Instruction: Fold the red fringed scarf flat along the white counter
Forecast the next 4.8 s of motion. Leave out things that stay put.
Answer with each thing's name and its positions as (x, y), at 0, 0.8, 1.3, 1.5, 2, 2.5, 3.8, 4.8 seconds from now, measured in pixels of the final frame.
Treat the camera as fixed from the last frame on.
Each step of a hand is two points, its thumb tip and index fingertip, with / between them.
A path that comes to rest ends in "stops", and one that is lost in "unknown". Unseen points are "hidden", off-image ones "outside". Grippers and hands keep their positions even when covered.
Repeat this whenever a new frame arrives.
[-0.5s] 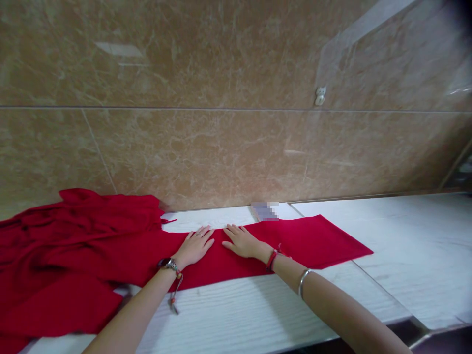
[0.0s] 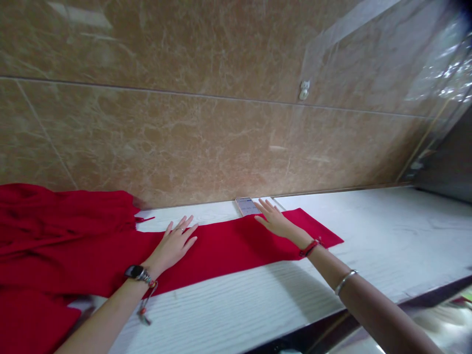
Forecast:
red fringed scarf: (203, 253) (203, 253) (203, 253) (201, 246) (195, 246) (195, 246) (214, 253) (210, 253)
left hand: (195, 238)/(199, 226) (199, 244)/(203, 231) (213, 252)/(218, 243) (228, 271)/(239, 264) (224, 259)/(238, 261) (225, 269)/(237, 273) (312, 258)/(316, 258) (306, 237)/(306, 239)
right hand: (255, 217)/(253, 203) (278, 233)/(274, 217) (314, 249)/(302, 245) (310, 252)/(299, 250) (310, 243)/(311, 250) (318, 250)/(313, 254) (349, 250)/(326, 242) (337, 226)/(329, 227)

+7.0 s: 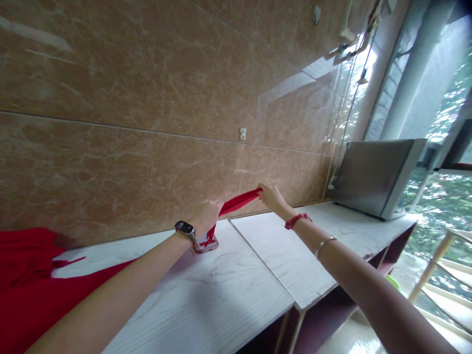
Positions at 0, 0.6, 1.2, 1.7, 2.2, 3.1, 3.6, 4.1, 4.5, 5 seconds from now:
red fringed scarf: (114, 274) (147, 295) (149, 288) (138, 291) (138, 291) (138, 291) (134, 300) (144, 290) (139, 293) (140, 294)
left hand: (218, 210)/(223, 210) (252, 264)/(252, 259) (234, 250)/(230, 245) (225, 248)/(227, 235) (215, 250)/(216, 236) (213, 286)/(213, 266) (215, 295)/(226, 293) (208, 273)/(211, 258) (208, 279)/(209, 264) (207, 278)/(209, 265)
right hand: (261, 194)/(257, 194) (292, 256)/(281, 258) (256, 254)/(252, 247) (258, 250)/(254, 244) (255, 249)/(253, 243) (240, 252)/(238, 241) (238, 255)/(235, 246) (232, 238)/(227, 237) (224, 250)/(224, 249) (224, 249)/(223, 249)

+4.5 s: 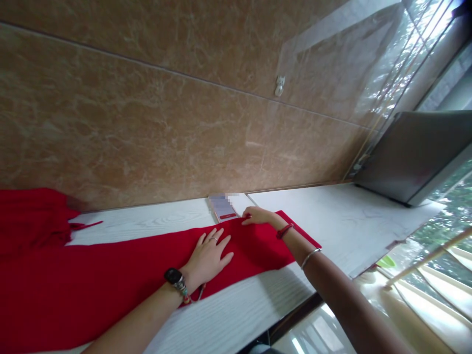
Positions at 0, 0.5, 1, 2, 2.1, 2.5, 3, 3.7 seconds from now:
left hand: (232, 253)/(230, 237) (231, 252)/(230, 238) (223, 244)/(218, 230) (230, 252)/(224, 233) (229, 251)/(223, 232) (241, 265)/(240, 244) (190, 260)/(182, 239) (130, 307)/(130, 275)
right hand: (243, 224)/(242, 222) (243, 223)/(241, 223) (248, 219)/(247, 206) (269, 231)/(264, 220) (274, 228)/(269, 219) (283, 231)/(278, 222) (237, 241)/(231, 224) (187, 293)/(178, 270)

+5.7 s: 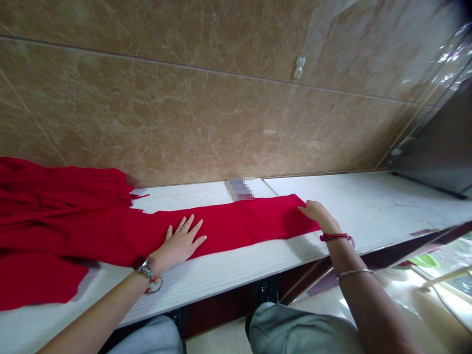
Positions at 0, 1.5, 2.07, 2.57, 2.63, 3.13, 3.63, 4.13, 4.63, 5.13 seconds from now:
red fringed scarf: (206, 229) (186, 235) (177, 238) (184, 237) (185, 236) (203, 231) (202, 233) (210, 233) stops
right hand: (298, 206)/(302, 208) (217, 188)/(217, 191) (187, 223)/(182, 224) (224, 189)/(216, 190) (242, 182)/(235, 182) (309, 189)/(303, 189) (313, 205)/(307, 205) (254, 220)/(248, 209) (227, 230)/(222, 211) (213, 247)/(204, 232)

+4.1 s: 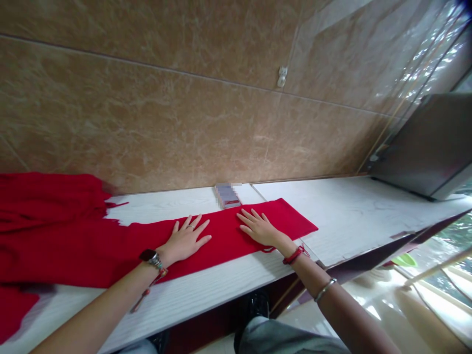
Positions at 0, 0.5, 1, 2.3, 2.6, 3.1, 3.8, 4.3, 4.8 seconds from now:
red fringed scarf: (199, 243) (199, 243) (199, 243) (159, 252) (164, 248) (173, 248) (169, 252) stops
left hand: (210, 235)/(209, 220) (167, 231)/(168, 215) (87, 266)/(91, 244) (0, 275)/(35, 244) outside/(9, 237) (142, 296)/(155, 273) (135, 234)/(141, 224) (137, 229)/(140, 231) (136, 225)/(138, 231)
right hand: (240, 228)/(235, 215) (210, 240)/(206, 219) (195, 259)/(187, 242) (132, 289)/(112, 286) (156, 277)/(127, 279) (203, 259)/(184, 255) (183, 223)/(182, 220) (184, 222)/(183, 223) (186, 222)/(186, 222)

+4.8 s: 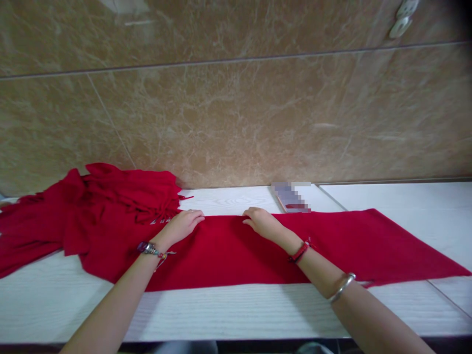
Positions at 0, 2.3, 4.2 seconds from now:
red fringed scarf: (229, 251) (234, 237) (223, 238)
left hand: (203, 217)/(204, 223) (206, 239)/(209, 232) unknown
right hand: (245, 221)/(244, 221) (367, 234)/(351, 221) (248, 257)/(240, 240)

